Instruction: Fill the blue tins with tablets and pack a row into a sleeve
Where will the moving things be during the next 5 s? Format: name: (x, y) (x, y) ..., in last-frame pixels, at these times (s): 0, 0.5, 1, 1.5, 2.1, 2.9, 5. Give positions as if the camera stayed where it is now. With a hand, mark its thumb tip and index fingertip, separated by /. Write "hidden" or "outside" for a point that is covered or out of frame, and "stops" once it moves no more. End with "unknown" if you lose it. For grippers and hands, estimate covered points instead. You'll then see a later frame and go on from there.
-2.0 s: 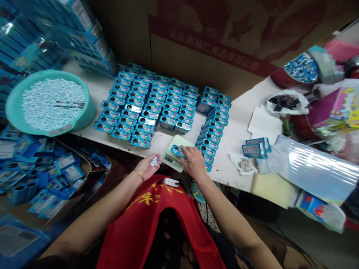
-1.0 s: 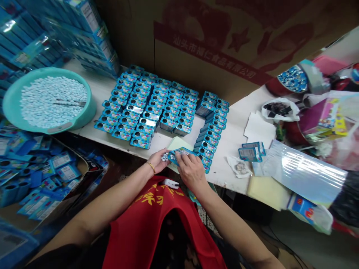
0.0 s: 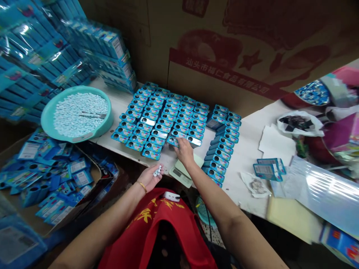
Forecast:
blue tin: (214, 183) (214, 183) (214, 183) (214, 183) (214, 183) (191, 165) (190, 163)
handful of white tablets: (158, 172) (167, 180) (159, 174) (156, 177) (162, 176) (164, 178) (173, 165)
left hand: (161, 165)/(163, 165) (173, 180)/(174, 177) (163, 168)/(164, 167) (159, 170)/(160, 170) (164, 170)/(165, 170) (167, 176)/(170, 170) (175, 158)/(179, 159)
right hand: (176, 146)/(176, 138) (173, 182)/(169, 178) (173, 148)/(171, 148) (177, 147)/(177, 139) (188, 157)/(188, 149) (195, 170)/(192, 170) (180, 171)/(177, 166)

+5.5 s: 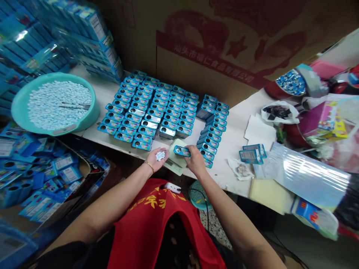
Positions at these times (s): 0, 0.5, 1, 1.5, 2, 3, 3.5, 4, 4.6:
blue tin: (182, 151) (185, 152) (185, 153) (185, 152) (184, 151) (165, 137) stops
blue tin: (206, 163) (206, 163) (206, 163) (206, 163) (206, 163) (205, 160) (202, 161) (186, 152) (186, 152)
handful of white tablets: (160, 155) (151, 176) (147, 169) (156, 180) (155, 179) (139, 176) (151, 174) (150, 174) (146, 170)
left hand: (161, 149)/(164, 149) (153, 169)/(157, 166) (148, 162)/(153, 160) (159, 172)/(162, 171) (159, 174)/(164, 172) (142, 170)/(147, 166) (154, 169)/(158, 166) (153, 168)/(157, 165) (148, 164)/(153, 161)
right hand: (187, 156)/(185, 148) (186, 166)/(185, 157) (190, 160)/(194, 150) (164, 180)/(161, 178) (183, 164)/(183, 156) (186, 153)/(187, 149) (203, 164)/(202, 164) (189, 155)/(189, 151) (197, 156)/(198, 148)

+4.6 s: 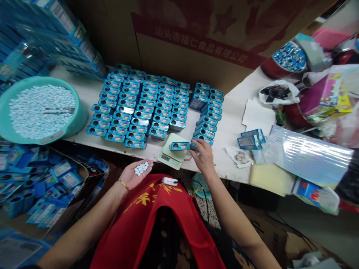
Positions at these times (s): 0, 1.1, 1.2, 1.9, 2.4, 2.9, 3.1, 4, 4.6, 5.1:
blue tin: (180, 146) (180, 146) (180, 146) (180, 146) (180, 146) (180, 146) (180, 146) (180, 146) (157, 146) (154, 140)
handful of white tablets: (141, 169) (160, 161) (162, 158) (142, 166) (150, 183) (159, 167) (152, 168) (154, 185) (140, 179) (152, 163)
left hand: (142, 163)/(147, 159) (163, 154)/(168, 150) (164, 152)/(168, 148) (145, 159)/(148, 155) (158, 179)/(164, 169) (164, 164)/(169, 156) (157, 165)/(161, 157) (163, 182)/(170, 175) (146, 172)/(149, 168) (156, 160)/(157, 153)
right hand: (191, 150)/(192, 141) (169, 160)/(164, 158) (172, 156)/(167, 154) (198, 151)/(194, 148) (159, 181)/(156, 179) (175, 156)/(171, 155) (185, 149)/(182, 145) (164, 184)/(161, 183) (160, 151)/(158, 141) (198, 150)/(198, 146)

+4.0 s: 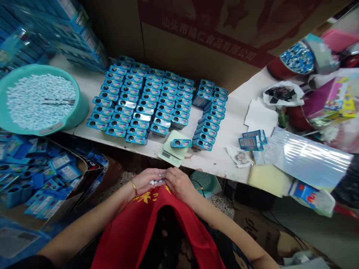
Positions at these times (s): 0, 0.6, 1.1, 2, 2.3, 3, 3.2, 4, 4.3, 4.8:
blue tin: (181, 143) (159, 142) (156, 136) stops
blue tin: (203, 145) (203, 145) (202, 143) (188, 146) stops
handful of white tablets: (154, 182) (141, 174) (153, 160) (158, 163) (154, 165) (158, 174) (161, 169) (164, 160) (163, 162) (158, 178)
left hand: (164, 178)/(170, 171) (147, 168)/(150, 164) (157, 156)/(158, 150) (165, 158)/(167, 156) (156, 158)/(161, 156) (163, 167)/(169, 166) (167, 162)/(172, 161) (169, 153)/(174, 152) (167, 155)/(172, 153) (163, 167)/(166, 170)
right hand: (165, 181)/(162, 180) (161, 147)/(160, 137) (200, 149)/(200, 144) (187, 153)/(184, 150) (203, 153)/(200, 150) (166, 178)/(163, 173) (169, 172)/(166, 167) (189, 147)/(184, 143) (189, 148)/(183, 145) (165, 179)/(161, 176)

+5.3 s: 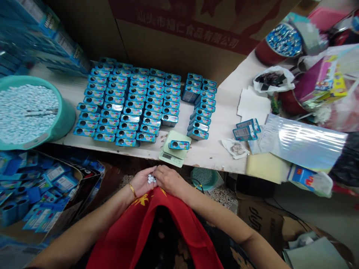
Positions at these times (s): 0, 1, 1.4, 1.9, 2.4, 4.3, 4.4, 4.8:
blue tin: (199, 134) (199, 134) (199, 134) (199, 134) (199, 134) (178, 141) (178, 143) (205, 142)
left hand: (157, 168)/(159, 170) (157, 169)/(163, 169) (158, 170)/(164, 170) (158, 178)/(166, 170) (158, 170)/(164, 166) (164, 152)/(164, 150) unknown
right hand: (156, 179)/(154, 177) (159, 181)/(156, 178) (179, 152)/(175, 150) (162, 178)/(157, 175) (180, 147)/(176, 146) (181, 146)/(178, 147) (179, 148)/(177, 146) (204, 158)/(204, 150)

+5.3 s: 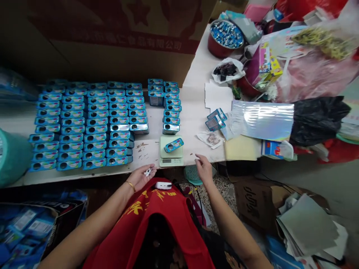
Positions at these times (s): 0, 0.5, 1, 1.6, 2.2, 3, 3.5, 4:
handful of white tablets: (148, 172) (154, 166) (162, 158) (141, 173) (132, 175) (129, 182) (136, 183) (144, 185)
left hand: (151, 168)/(154, 166) (158, 186)/(165, 172) (162, 161)/(166, 152) (144, 167)/(145, 165) (134, 172)/(136, 168) (131, 179)/(134, 174) (143, 171)/(149, 171) (147, 177)/(152, 177)
right hand: (196, 161)/(194, 156) (158, 185)/(153, 181) (170, 153)/(166, 151) (160, 171)/(156, 169) (151, 160)/(146, 159) (154, 160)/(150, 158) (148, 184)/(143, 181) (153, 181)/(150, 181)

